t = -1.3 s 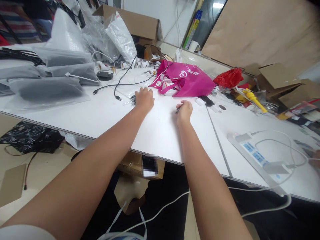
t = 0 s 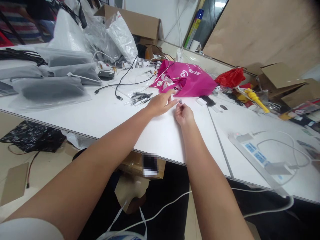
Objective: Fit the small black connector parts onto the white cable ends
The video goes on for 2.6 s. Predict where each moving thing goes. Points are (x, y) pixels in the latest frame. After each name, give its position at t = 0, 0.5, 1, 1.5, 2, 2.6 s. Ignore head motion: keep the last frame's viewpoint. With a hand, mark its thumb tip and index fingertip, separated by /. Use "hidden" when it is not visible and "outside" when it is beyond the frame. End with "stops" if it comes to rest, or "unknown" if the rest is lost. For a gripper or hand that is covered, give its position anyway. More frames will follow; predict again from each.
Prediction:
thin black connector piece: (180, 104) (175, 102) (171, 102) (170, 105) (171, 103) (171, 102)
left hand: (176, 101)/(177, 95) (173, 94)/(169, 99) (166, 86)/(162, 96) (166, 89)/(166, 97) (169, 106)/(172, 106) (169, 103)/(169, 105)
right hand: (181, 104)/(183, 101) (177, 103)/(175, 98) (173, 103)/(175, 101) (172, 105)/(173, 101) unknown

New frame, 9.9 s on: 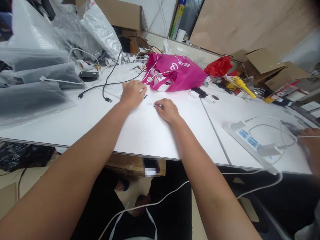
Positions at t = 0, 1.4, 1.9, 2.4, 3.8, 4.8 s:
thin black connector piece: (158, 105) (165, 100) (166, 99) (168, 97) (161, 99) (158, 95)
left hand: (145, 90)/(146, 92) (150, 101)/(153, 101) unknown
right hand: (157, 106)/(154, 105) (163, 101)/(163, 101) (165, 99)/(164, 99) (167, 99)/(164, 97) (156, 100)/(157, 104) (155, 94)/(153, 99)

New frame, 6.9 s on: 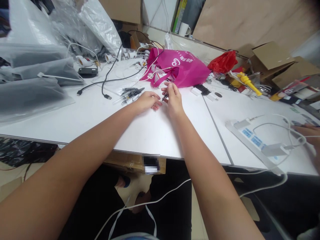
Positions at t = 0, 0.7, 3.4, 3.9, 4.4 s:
thin black connector piece: (166, 96) (167, 99) (169, 95) (170, 96) (173, 92)
left hand: (161, 102)/(160, 99) (141, 97)/(139, 98) (189, 185)/(197, 203) (204, 232)/(203, 229) (169, 93)/(172, 87)
right hand: (168, 80)/(162, 83) (169, 82)/(165, 88) (175, 83)/(173, 92) (178, 85)/(174, 93) (177, 82)/(172, 91)

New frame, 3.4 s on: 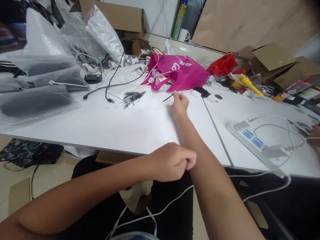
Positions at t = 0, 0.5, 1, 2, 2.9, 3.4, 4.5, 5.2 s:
thin black connector piece: (169, 98) (170, 99) (172, 95) hidden (160, 94) (163, 95) (162, 94) (169, 89)
left hand: (187, 184)/(194, 201) (203, 232)/(202, 229) (169, 97)/(171, 91) (153, 82)/(151, 82) (157, 85)/(157, 83) (161, 86)/(160, 92) (160, 87)/(164, 91) (137, 78)/(137, 80)
right hand: (174, 87)/(172, 96) (177, 89)/(174, 96) (176, 86)/(172, 94) (167, 89)/(161, 93) (159, 95)/(158, 101) (159, 95)/(160, 102) (159, 92)/(158, 99) (168, 89)/(166, 98)

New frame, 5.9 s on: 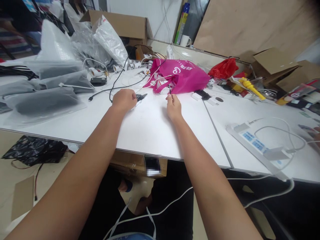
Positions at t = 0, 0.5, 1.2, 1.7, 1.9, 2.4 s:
pale cable piece with dark tip: hidden hidden (135, 94) (137, 82) (148, 77) (154, 84)
left hand: (134, 101)/(135, 100) (133, 91)/(134, 92) (136, 97)/(139, 93) (139, 86)/(141, 82) (153, 79)/(153, 78) (157, 85)/(157, 90)

